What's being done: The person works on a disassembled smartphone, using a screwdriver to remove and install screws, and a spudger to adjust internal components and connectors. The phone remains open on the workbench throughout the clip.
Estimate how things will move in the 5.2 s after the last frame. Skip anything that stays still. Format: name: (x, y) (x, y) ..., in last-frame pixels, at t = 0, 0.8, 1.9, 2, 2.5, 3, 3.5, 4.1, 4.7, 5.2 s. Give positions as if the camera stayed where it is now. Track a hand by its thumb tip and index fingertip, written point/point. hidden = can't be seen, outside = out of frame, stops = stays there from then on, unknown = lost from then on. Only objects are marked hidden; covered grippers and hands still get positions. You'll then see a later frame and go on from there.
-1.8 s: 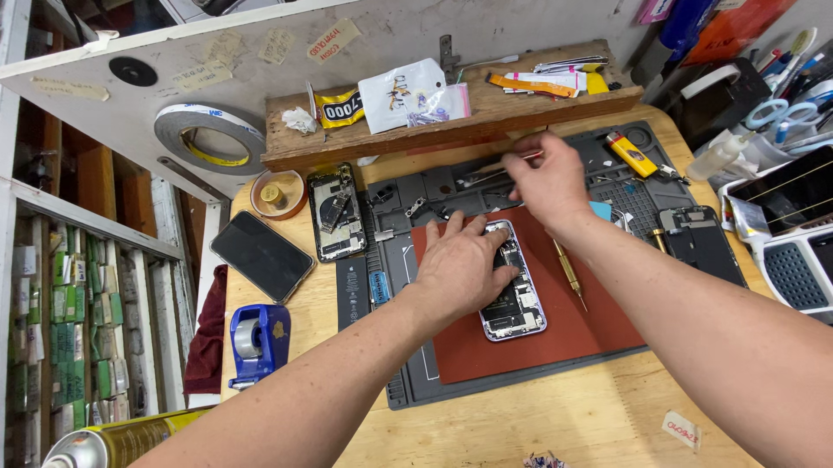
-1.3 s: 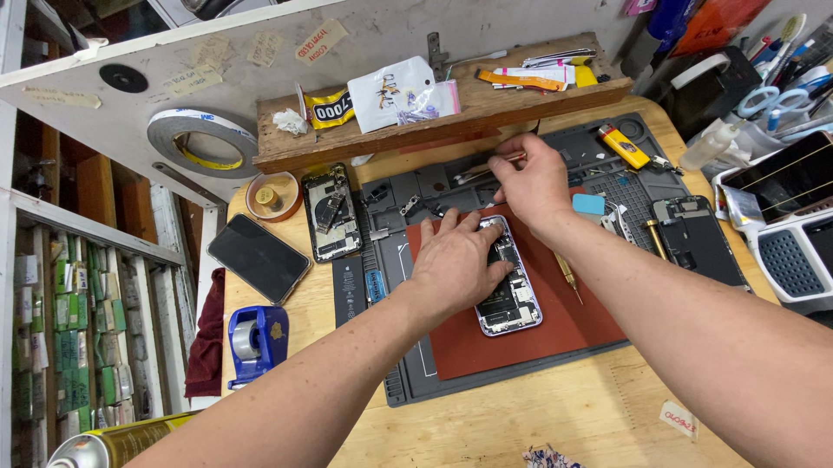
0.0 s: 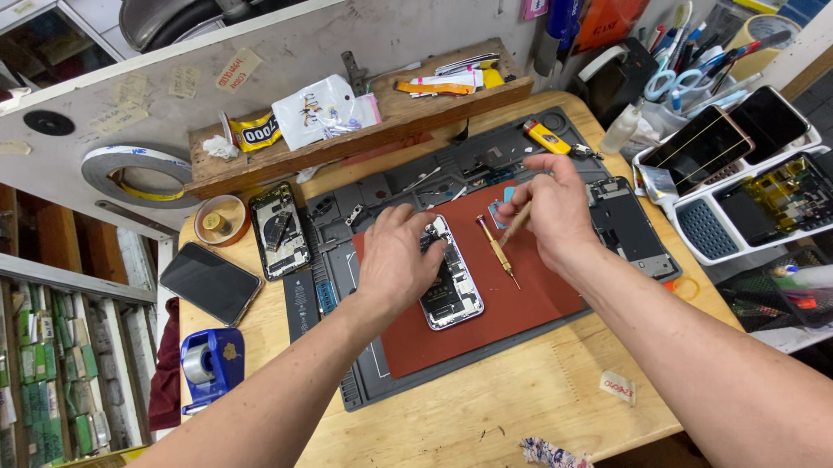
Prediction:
open smartphone with white frame and exposed battery: (448, 276) (448, 276) (435, 275) (436, 276) (437, 275) (435, 273) (417, 275) (416, 270) (436, 280) (438, 274)
slim rose-gold screwdriver: (517, 222) (445, 253) (445, 253) (445, 253) (445, 253) (445, 253) (445, 253) (445, 253) hidden hidden
left hand: (441, 244)/(431, 220) (409, 291)/(400, 278) (426, 336)/(388, 257) (427, 336)/(393, 260) (431, 327)/(402, 260) (425, 317)/(405, 259) (405, 318)/(384, 262) (409, 307)/(387, 255) (415, 309)/(393, 260) (412, 308)/(392, 260)
right hand: (527, 184)/(524, 166) (443, 231)/(454, 231) (458, 271)/(442, 236) (462, 265)/(444, 228) (458, 256)/(437, 232) (461, 263)/(436, 227) (435, 294)/(452, 262) (402, 333)/(433, 255) (401, 235)/(404, 212) (375, 222)/(381, 211)

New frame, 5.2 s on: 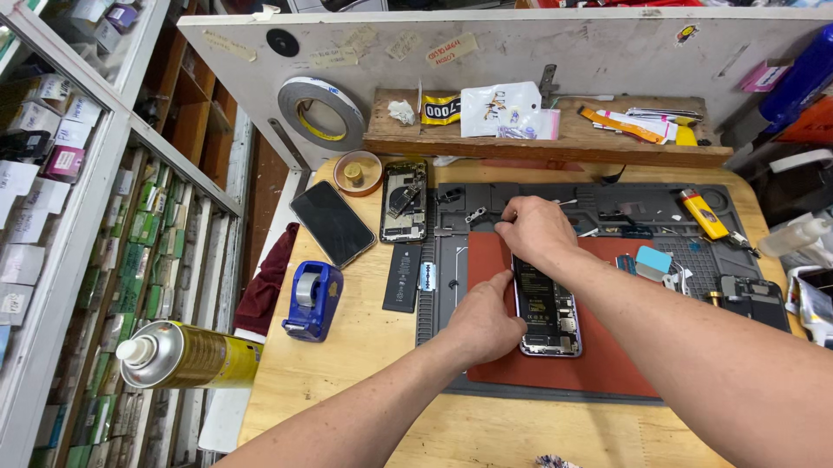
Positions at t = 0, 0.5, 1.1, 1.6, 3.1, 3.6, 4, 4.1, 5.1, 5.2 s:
slim rose-gold screwdriver: hidden hidden hidden (603, 263) (618, 328) stops
gold screwdriver with red cap: (608, 307) (608, 307) (608, 307) (608, 307) (628, 266) (657, 280) (671, 263) stops
thick brass screwdriver: (715, 299) (715, 299) (715, 299) (715, 299) (715, 299) (715, 299) (737, 250) (746, 241) (541, 205) (552, 207)
left hand: (516, 324)/(506, 270) (514, 327)/(504, 272) (512, 330)/(501, 270) (519, 332)/(504, 270) (516, 334)/(504, 272) (517, 333)/(504, 272) (517, 332)/(506, 272) (517, 331)/(506, 271) (517, 322)/(501, 275) (514, 300)/(506, 281)
right hand: (499, 228)/(506, 219) (494, 228)/(503, 226) (522, 206)/(526, 201) (600, 237)/(603, 231) (614, 281)/(630, 276) (720, 323)/(741, 315) (724, 262)/(733, 260) (728, 257)/(741, 248) (539, 200)/(539, 203) (550, 202)/(551, 203)

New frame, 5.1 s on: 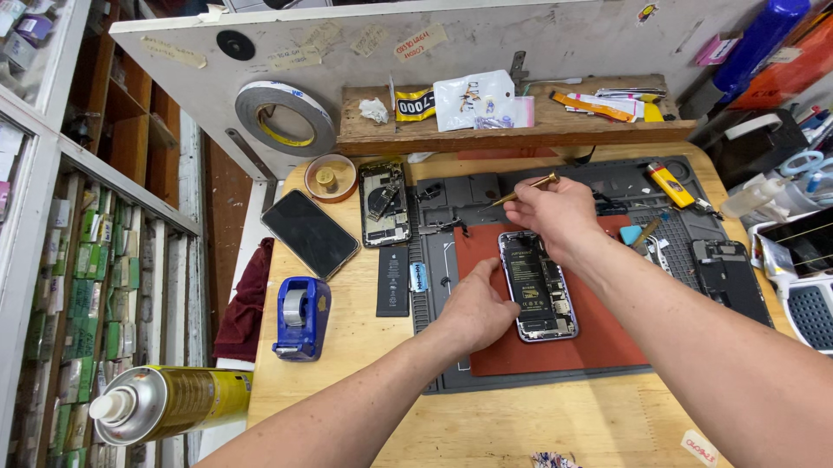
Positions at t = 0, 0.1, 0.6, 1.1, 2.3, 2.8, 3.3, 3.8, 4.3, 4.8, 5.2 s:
thick brass screwdriver: (525, 190) (536, 191) (568, 211) (553, 218) (582, 225) (580, 226) (568, 227) (547, 222) (550, 220) (555, 221) (558, 223)
left hand: (515, 308)/(492, 263) (510, 286)/(498, 269) (512, 259)/(504, 250) (510, 258)/(505, 261) (506, 266)/(502, 253) stops
right hand: (521, 185)/(521, 188) (532, 186)/(533, 187) (559, 210)/(583, 173) (543, 219)/(560, 182) (575, 230)/(588, 184) (574, 233)/(584, 190) (559, 242)/(562, 200) (548, 235)/(552, 212) (551, 237)/(545, 210) (553, 235)/(552, 204) (555, 239)/(556, 211)

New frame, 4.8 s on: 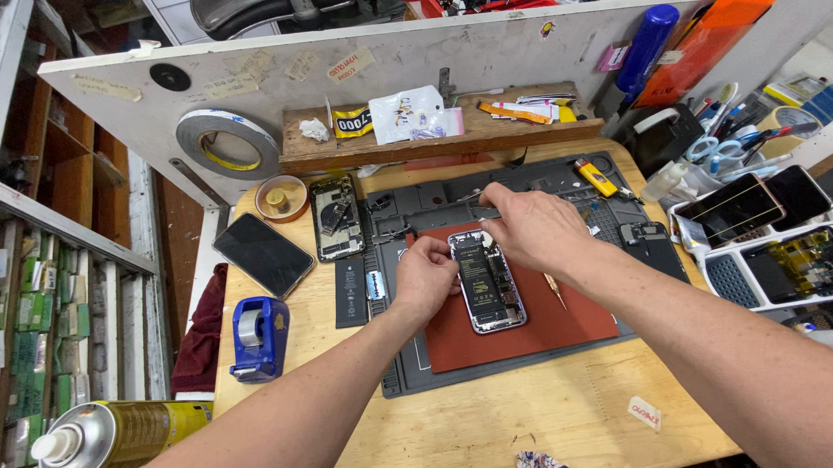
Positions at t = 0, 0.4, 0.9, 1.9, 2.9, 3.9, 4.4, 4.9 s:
thick brass screwdriver: (491, 216) (494, 217) (485, 217) (469, 212) (492, 233) stops
right hand: (492, 229)/(489, 202) (494, 232)/(493, 207) (492, 232)/(487, 213) (470, 203)/(471, 191) (501, 214)/(502, 215) (497, 207)/(500, 200) (499, 211)/(500, 204) (497, 213)/(496, 200)

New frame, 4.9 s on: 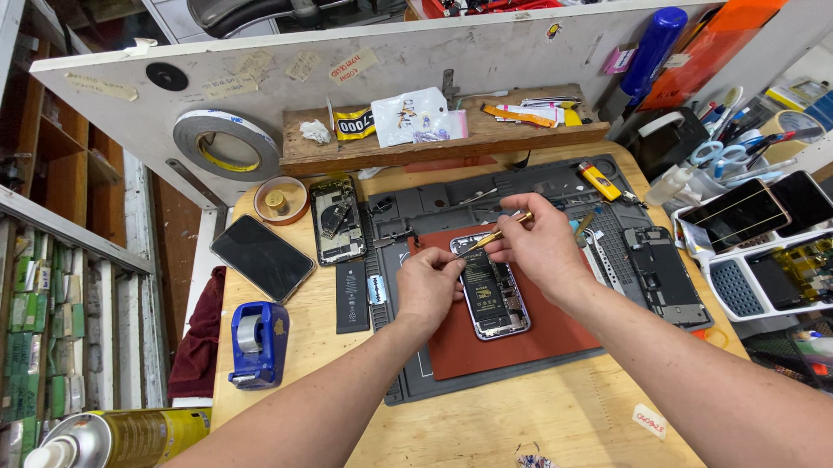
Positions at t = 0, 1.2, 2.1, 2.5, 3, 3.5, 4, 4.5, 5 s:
thick brass screwdriver: (496, 234) (529, 231) (520, 239) stops
left hand: (462, 262)/(462, 264) (459, 267)/(460, 265) (460, 267)/(460, 265) (495, 250)/(483, 248) stops
right hand: (502, 218)/(501, 204) (530, 219)/(531, 202) (514, 229)/(522, 221) (523, 242)/(522, 220) (528, 237)/(524, 216) (529, 239)/(524, 218) (526, 242)/(516, 219) (528, 241)/(517, 217) (522, 231)/(521, 213)

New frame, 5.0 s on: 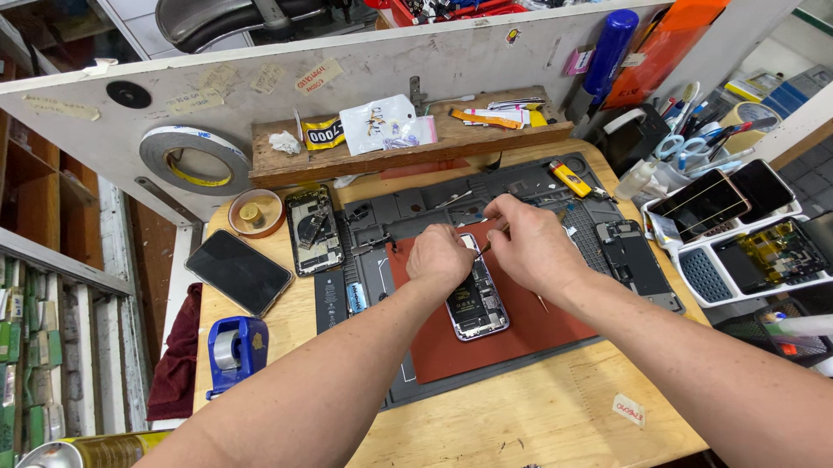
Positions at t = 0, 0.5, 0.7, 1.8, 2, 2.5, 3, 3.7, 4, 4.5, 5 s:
open smartphone with white frame and exposed battery: (474, 289) (474, 290) (474, 289) (474, 288) (474, 288) (475, 289) (473, 289) (462, 286) (455, 289) (455, 289) (466, 289)
thick brass screwdriver: (495, 241) (497, 241) (500, 238) (501, 238) (501, 238) (499, 239) (483, 242) (478, 235) (468, 243) (470, 248) (475, 231)
left hand: (471, 255)/(460, 252) (470, 257)/(461, 253) (469, 257)/(461, 253) (469, 257)/(462, 251) (464, 256)/(462, 252) (464, 256)/(462, 252) (464, 255)/(460, 252) (427, 276)/(426, 276) (423, 266)/(432, 275) (432, 285)/(428, 291) (443, 284)/(437, 289)
right hand: (496, 231)/(495, 213) (500, 232)/(497, 214) (501, 231)/(499, 211) (502, 231)/(502, 214) (504, 230)/(502, 213) (500, 231)/(498, 214) (489, 232)/(481, 216) (476, 229)/(475, 214) (466, 232)/(472, 222) (474, 239)/(478, 229) (477, 238)/(476, 217)

